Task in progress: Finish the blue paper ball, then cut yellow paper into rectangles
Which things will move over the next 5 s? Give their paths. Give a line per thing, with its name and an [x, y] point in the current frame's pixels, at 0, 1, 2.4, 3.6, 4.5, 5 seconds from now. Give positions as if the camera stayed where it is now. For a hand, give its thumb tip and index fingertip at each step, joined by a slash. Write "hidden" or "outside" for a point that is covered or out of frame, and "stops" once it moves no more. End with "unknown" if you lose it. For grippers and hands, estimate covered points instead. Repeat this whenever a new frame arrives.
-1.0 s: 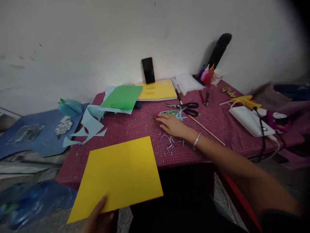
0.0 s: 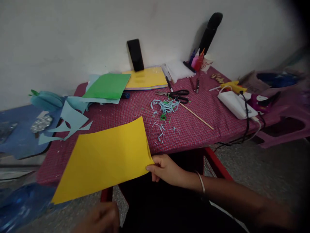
stack of yellow paper sheets: [107, 159] [113, 151] [112, 152] [109, 154] [109, 155] [110, 152]
left hand: [117, 201]/[114, 221] [140, 175]/[138, 158] [131, 170]/[134, 169] [134, 170]/[136, 169] [137, 177]/[142, 172] [134, 171]/[134, 169]
right hand: [144, 167]/[150, 171] [158, 162]/[160, 165] [156, 166]/[158, 161] [148, 165]/[152, 162] [145, 166]/[152, 170] [148, 160]/[151, 167]

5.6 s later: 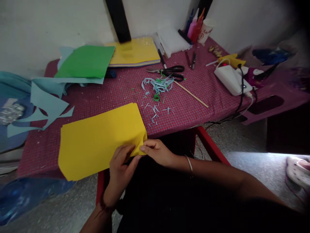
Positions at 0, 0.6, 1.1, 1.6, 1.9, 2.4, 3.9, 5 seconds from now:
stack of yellow paper sheets: [101, 140] [100, 139] [101, 143] [99, 142] [96, 144] [97, 143] [98, 144] [95, 146]
left hand: [138, 154]/[135, 146] [140, 157]/[137, 152] [126, 157]/[128, 157] [132, 159]/[133, 157] [136, 162]/[138, 158] [131, 161]/[134, 157] [127, 159]/[130, 154] [127, 158]/[128, 153]
right hand: [140, 147]/[143, 154] [140, 151]/[145, 153] [150, 148]/[147, 137] unknown

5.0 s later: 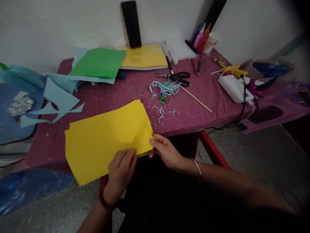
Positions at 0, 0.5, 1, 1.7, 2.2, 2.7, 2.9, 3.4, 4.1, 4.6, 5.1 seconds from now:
stack of yellow paper sheets: [108, 140] [107, 143] [101, 143] [99, 146] [69, 163] [90, 143] [104, 137] [117, 141] [96, 151] [88, 121] [116, 83]
single yellow paper sheet: hidden hidden hidden hidden [102, 103] [158, 96] [173, 44] [164, 38] [161, 48] stops
left hand: [132, 155]/[135, 150] [130, 154]/[134, 148] [140, 160]/[150, 154] [116, 151]/[106, 134] [131, 138]/[123, 120] [169, 148]/[169, 122] [140, 158]/[145, 149] [114, 166]/[120, 155] [100, 168]/[86, 159] [105, 137]/[102, 133] [55, 105]/[68, 102]
right hand: [150, 140]/[152, 145] [149, 141]/[151, 135] [148, 135]/[145, 145] [149, 145]/[143, 147] [146, 163]/[139, 143] [161, 99]/[153, 99] [171, 40]/[162, 36] [164, 48]/[158, 52] [170, 57]/[166, 62] [148, 82]/[138, 91] [151, 74]/[148, 69]

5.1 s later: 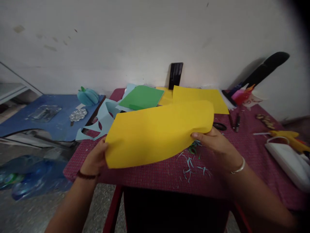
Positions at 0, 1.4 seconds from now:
stack of yellow paper sheets: [157, 133] [155, 122]
left hand: [109, 142]/[115, 136] [128, 133]/[127, 130]
right hand: [191, 134]/[188, 126] [179, 130]/[177, 127]

